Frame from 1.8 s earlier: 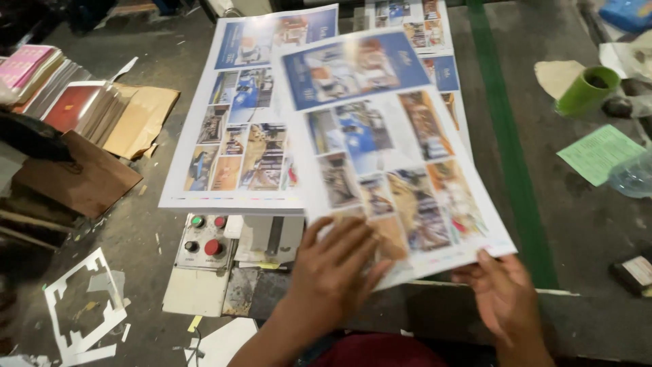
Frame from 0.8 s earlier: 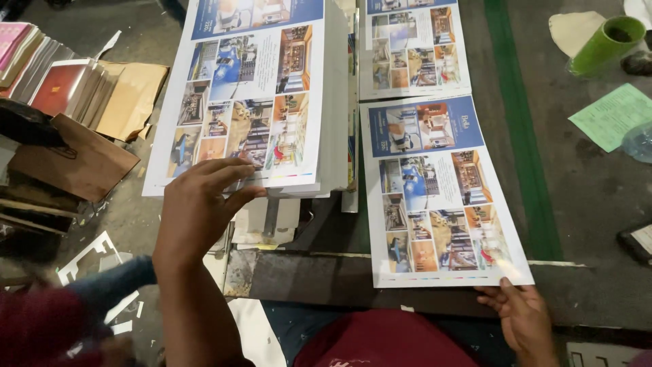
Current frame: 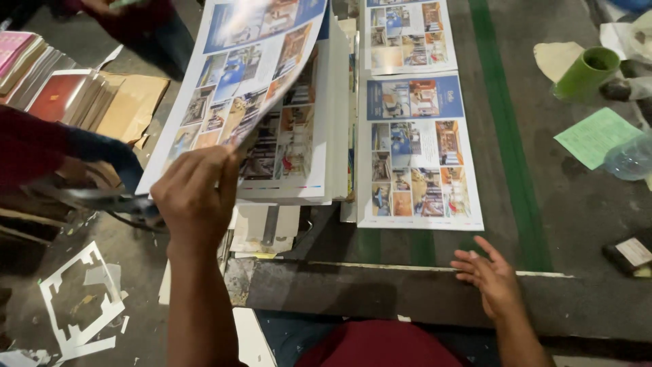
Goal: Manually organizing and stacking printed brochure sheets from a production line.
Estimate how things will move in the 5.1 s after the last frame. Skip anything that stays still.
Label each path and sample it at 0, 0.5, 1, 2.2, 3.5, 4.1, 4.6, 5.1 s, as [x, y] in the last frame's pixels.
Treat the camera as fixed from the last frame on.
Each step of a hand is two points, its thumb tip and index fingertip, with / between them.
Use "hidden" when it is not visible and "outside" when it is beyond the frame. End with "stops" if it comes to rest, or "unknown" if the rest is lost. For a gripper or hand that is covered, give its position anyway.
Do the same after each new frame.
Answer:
printed brochure sheet: [239, 76] [339, 139] [429, 158] [424, 176] [427, 74] stops
printed brochure sheet: [285, 127] [285, 127] [285, 127] [263, 94] [410, 168] [443, 204] [435, 185] [421, 53]
left hand: [239, 153]/[233, 160] [400, 261]/[400, 233] [287, 206]/[266, 182] [245, 167]/[240, 170] [281, 197]/[274, 181] [258, 196]/[250, 166] [245, 161]/[238, 164] [256, 191]/[255, 174]
right hand: [474, 254]/[477, 239] [431, 236]/[420, 217] [511, 268]/[501, 255] [463, 256]/[457, 251] [501, 260]/[491, 253] [511, 302]/[504, 291] [473, 278]/[468, 272] [481, 264]/[478, 250]

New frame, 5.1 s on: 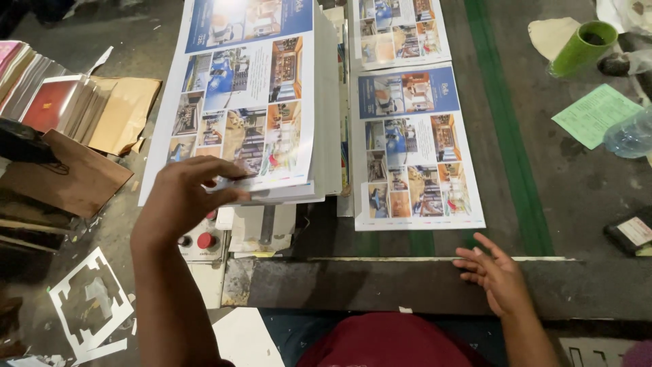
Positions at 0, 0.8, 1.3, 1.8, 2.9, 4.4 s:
printed brochure sheet: [239, 87] [322, 134] [424, 165] [434, 200] outside outside
printed brochure sheet: hidden [241, 92] [241, 92] [241, 92] [315, 117] [428, 196]
printed brochure sheet: hidden hidden hidden hidden [194, 104] [231, 90]
left hand: [246, 192]/[243, 175] [388, 248]/[381, 228] [277, 207]/[261, 191] [270, 197]/[253, 182] [374, 226]/[365, 210] [232, 169]/[226, 164]
right hand: [478, 250]/[476, 236] [414, 227]/[408, 201] [507, 262]/[500, 248] [498, 284]/[495, 274] [427, 231]/[420, 212] [485, 288]/[479, 281]

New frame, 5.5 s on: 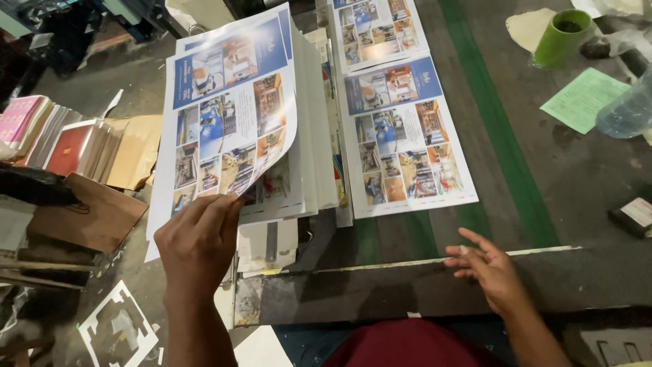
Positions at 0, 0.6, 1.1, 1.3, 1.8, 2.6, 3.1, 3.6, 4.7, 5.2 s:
printed brochure sheet: hidden [299, 164] [333, 157] [356, 169] [415, 197] [386, 144] [335, 60] stops
printed brochure sheet: [229, 127] [290, 156] [177, 175] [124, 162] [186, 145] [221, 160] [255, 174] [372, 186] [387, 176] [355, 39]
printed brochure sheet: hidden hidden hidden hidden [227, 137] [227, 137] [227, 137] [227, 137] [213, 131] [210, 133]
left hand: [238, 200]/[232, 201] [363, 249]/[349, 242] [155, 253]/[152, 257] [81, 306]/[75, 301] [160, 250]/[143, 252] [234, 245]/[225, 245] [374, 272]/[372, 242] [286, 230]/[271, 212] [244, 200]/[237, 200] [228, 208]/[224, 203]
right hand: [466, 248]/[461, 232] [386, 248]/[374, 228] [395, 237]/[389, 223] [458, 244]/[449, 233] [502, 277]/[498, 264] [453, 204]/[447, 202] [416, 252]/[405, 234] [500, 256]/[491, 245] [470, 240]/[464, 235] [477, 255]/[473, 240]

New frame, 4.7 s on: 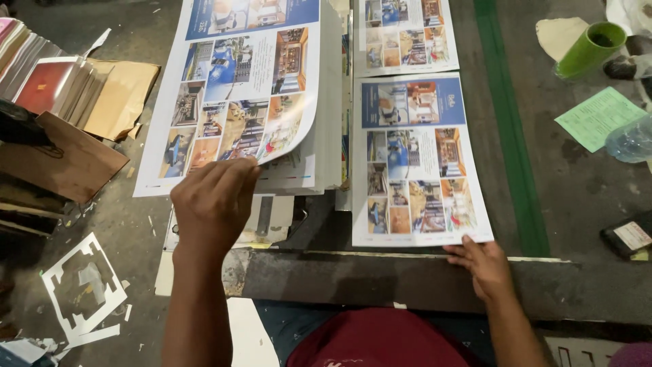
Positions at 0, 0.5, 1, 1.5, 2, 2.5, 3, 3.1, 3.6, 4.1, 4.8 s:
printed brochure sheet: [418, 158] outside outside outside outside outside outside outside outside hidden hidden
printed brochure sheet: [239, 82] [232, 86] [211, 57] [358, 120] [426, 183] [417, 166] [419, 127] stops
printed brochure sheet: hidden hidden [272, 102] [272, 102] [239, 86] [241, 90] [221, 75] [238, 83] [346, 120] [434, 167] [425, 190]
printed brochure sheet: hidden hidden hidden hidden hidden hidden [273, 124] [273, 124] [273, 124] [273, 124] [253, 101]
left hand: [256, 166]/[250, 165] [236, 173]/[232, 167] [213, 132]/[213, 134] [394, 260]/[392, 239] [264, 205]/[258, 189] [268, 204]/[255, 187] [213, 147]/[209, 145] [259, 159]/[251, 153] [411, 254]/[407, 223] [282, 216]/[259, 187] [276, 192]/[269, 183]
right hand: [467, 238]/[462, 232] [473, 253]/[470, 238] [433, 239]/[425, 224] [448, 228]/[442, 208] [495, 268]/[490, 257] [476, 246]/[473, 236] [463, 237]/[470, 219] [448, 230]/[448, 210] [436, 219]/[425, 203] [512, 265]/[504, 254] [474, 281]/[466, 275]

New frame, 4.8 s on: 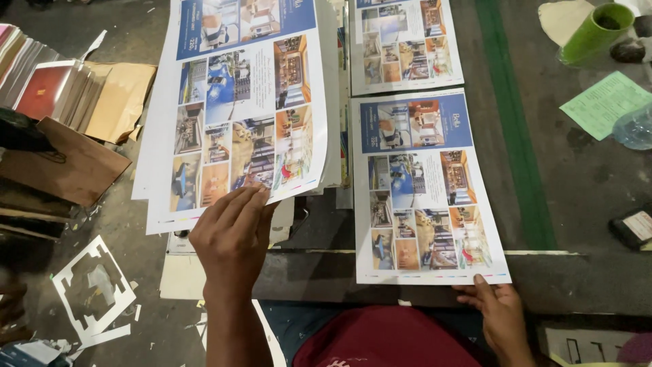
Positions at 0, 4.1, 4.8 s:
printed brochure sheet: [242, 107] outside hidden
printed brochure sheet: hidden [487, 35] outside
left hand: [271, 200]/[263, 191] [243, 226]/[238, 205] [249, 180]/[247, 165]
right hand: [478, 276]/[470, 270] [446, 137]/[438, 135] [439, 153]/[434, 140]

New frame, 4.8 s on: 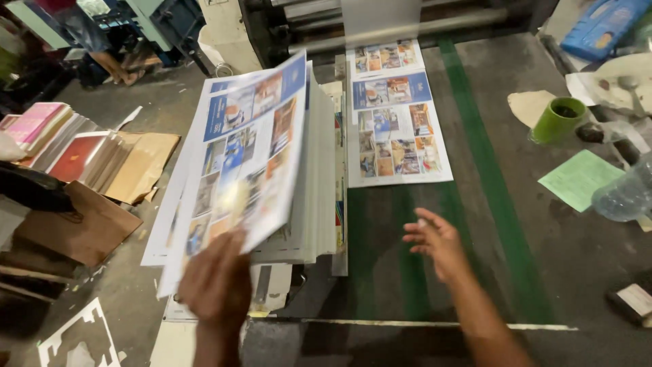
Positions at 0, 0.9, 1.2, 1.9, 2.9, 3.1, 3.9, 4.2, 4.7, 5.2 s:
printed brochure sheet: [244, 168] [385, 243] [378, 247] [357, 112] [357, 112] [357, 112] [357, 112] [357, 112] [357, 112] hidden
printed brochure sheet: hidden [240, 173] [240, 173] [227, 173] [292, 194] [329, 216] [394, 206] [383, 193] stops
printed brochure sheet: hidden hidden hidden hidden [200, 184] [200, 184] [248, 177] [234, 178] [344, 188] [429, 210]
left hand: [242, 244]/[241, 232] [296, 281]/[270, 254] [275, 262]/[258, 246] [234, 230]/[230, 224] [380, 287]/[372, 276] [378, 311]/[379, 286] [261, 261]/[253, 254] [240, 243]/[237, 241] [385, 300]/[380, 279] [284, 262]/[263, 239]
right hand: [423, 223]/[419, 211] [499, 311]/[494, 296] [468, 300]/[465, 291] [439, 247]/[438, 237] [405, 279]/[393, 267] [451, 275]/[440, 263] [463, 258]/[457, 256] [457, 253]/[453, 247] [422, 278]/[412, 262] [493, 315]/[489, 295]

